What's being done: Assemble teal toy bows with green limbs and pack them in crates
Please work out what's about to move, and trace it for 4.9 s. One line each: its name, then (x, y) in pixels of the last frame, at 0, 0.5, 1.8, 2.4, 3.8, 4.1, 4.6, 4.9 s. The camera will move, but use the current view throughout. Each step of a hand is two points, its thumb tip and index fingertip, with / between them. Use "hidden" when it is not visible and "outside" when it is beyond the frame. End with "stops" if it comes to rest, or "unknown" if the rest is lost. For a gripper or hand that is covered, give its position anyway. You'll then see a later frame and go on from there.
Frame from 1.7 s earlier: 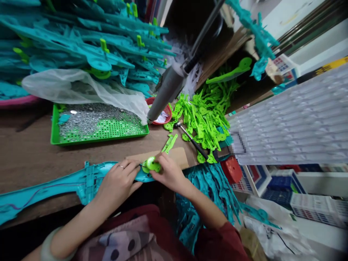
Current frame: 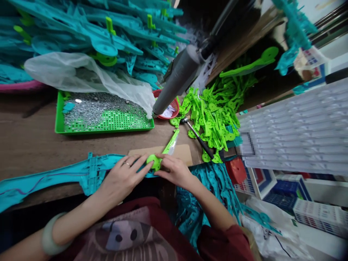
gray electric screwdriver: (176, 80) (176, 80) (176, 80) (171, 70) (160, 92) (153, 91) stops
left hand: (141, 171)/(152, 163) (137, 174)/(151, 166) (145, 144)/(142, 145) (139, 123)/(144, 112) (126, 122)/(126, 125) (149, 179)/(154, 165) (147, 175)/(156, 164) (148, 175)/(158, 164)
right hand: (155, 174)/(161, 173) (176, 129)/(180, 132) (182, 133)/(182, 132) (149, 93)/(147, 86) (137, 98)/(141, 92) (133, 100)/(137, 93) stops

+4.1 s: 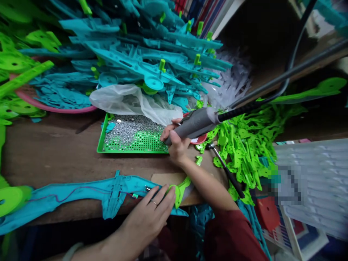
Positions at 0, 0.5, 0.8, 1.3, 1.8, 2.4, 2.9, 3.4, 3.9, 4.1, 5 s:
teal toy bow body: (114, 191) (113, 192) (112, 192) (102, 193) (102, 191) (107, 195) (109, 195) (105, 193) (106, 193) (107, 195) (108, 192)
gray electric screwdriver: (192, 125) (193, 121) (193, 123) (273, 154) (247, 154) (221, 139) (195, 125) (255, 189) (274, 173) (207, 128) (257, 219)
left hand: (170, 214)/(176, 196) (169, 210)/(179, 196) (170, 209)/(181, 196) (162, 219)/(174, 201) (163, 220)/(175, 201) (166, 212)/(178, 198) (166, 210)/(177, 196) (165, 210)/(177, 197) (166, 211)/(177, 197) (166, 210)/(177, 196) (166, 207)/(175, 196)
right hand: (171, 130)/(173, 121) (170, 127)/(172, 121) (170, 127)/(171, 122) (235, 145)/(240, 139) (221, 152)/(222, 147) unknown

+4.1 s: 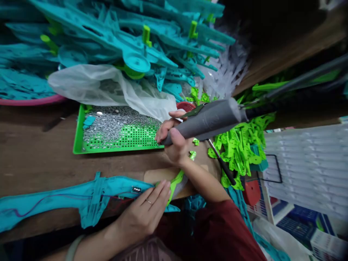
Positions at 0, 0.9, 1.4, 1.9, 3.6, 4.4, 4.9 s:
teal toy bow body: (95, 196) (98, 194) (97, 194) (96, 194) (95, 197) (85, 211) (95, 201)
green limb cover with round hub: (177, 180) (180, 177) (180, 177) (180, 176) (178, 178) (182, 166) (182, 166)
left hand: (161, 206)/(172, 191) (160, 204)/(170, 191) (162, 204)/(169, 191) (160, 203)/(169, 192) (159, 203)/(168, 188) (108, 198)/(135, 192) (114, 209)/(129, 187)
right hand: (173, 129)/(176, 115) (232, 244)/(220, 197) (211, 234)/(205, 199) (201, 218)/(200, 187) (181, 229)/(187, 202) (175, 222)/(183, 219) (137, 197)/(139, 187)

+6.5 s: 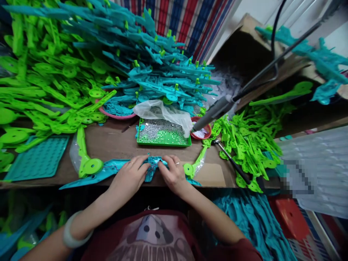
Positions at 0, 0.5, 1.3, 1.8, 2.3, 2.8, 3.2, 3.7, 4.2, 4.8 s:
left hand: (146, 169)/(150, 167) (153, 169)/(153, 164) (150, 170)/(155, 165) (153, 169)/(156, 166) (155, 165)/(155, 162) (153, 167)/(156, 165) (153, 166)/(156, 166) (156, 163)/(155, 165) (158, 160)/(157, 162) (158, 165)/(161, 165)
right hand: (162, 168)/(156, 165) (158, 159)/(157, 161) (158, 160)/(157, 162) (154, 160)/(155, 162) (159, 169)/(156, 164) (159, 169)/(155, 163) (170, 163)/(166, 156) (166, 162)/(160, 159) (167, 171)/(162, 163) (169, 162)/(167, 164)

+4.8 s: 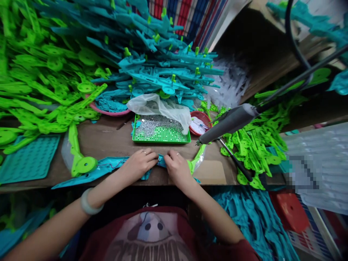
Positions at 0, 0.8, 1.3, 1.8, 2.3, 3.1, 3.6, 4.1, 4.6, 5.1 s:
left hand: (155, 163)/(158, 163) (154, 161)/(156, 164) (154, 163)/(156, 166) (159, 170)/(159, 168) (159, 168)/(159, 167) (162, 169)/(160, 171) (162, 169)/(162, 169) (160, 168)/(164, 166) (159, 168)/(164, 165) (159, 168)/(162, 168)
right hand: (167, 159)/(165, 162) (163, 161)/(162, 161) (163, 162)/(162, 164) (169, 162)/(166, 164) (168, 161)/(166, 163) (173, 166)/(172, 164) (173, 163)/(171, 164) (176, 163)/(174, 159) (171, 161)/(169, 162) (171, 157)/(170, 158)

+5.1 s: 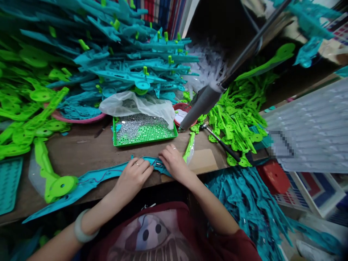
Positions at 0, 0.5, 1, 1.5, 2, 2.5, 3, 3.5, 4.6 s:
left hand: (148, 170)/(152, 168) (149, 169)/(152, 167) (150, 169)/(153, 166) (148, 168)/(154, 164) (149, 168)/(154, 164) (149, 168)/(155, 164) (148, 171)/(155, 165) (138, 179)/(139, 170) (142, 178)/(145, 171)
right hand: (159, 156)/(159, 157) (167, 164)/(163, 163) (170, 168)/(166, 167) (170, 167)/(167, 169) (172, 169)/(166, 167) (171, 170)/(167, 168) (165, 179)/(166, 168) (152, 174)/(154, 169) (148, 171)/(143, 167)

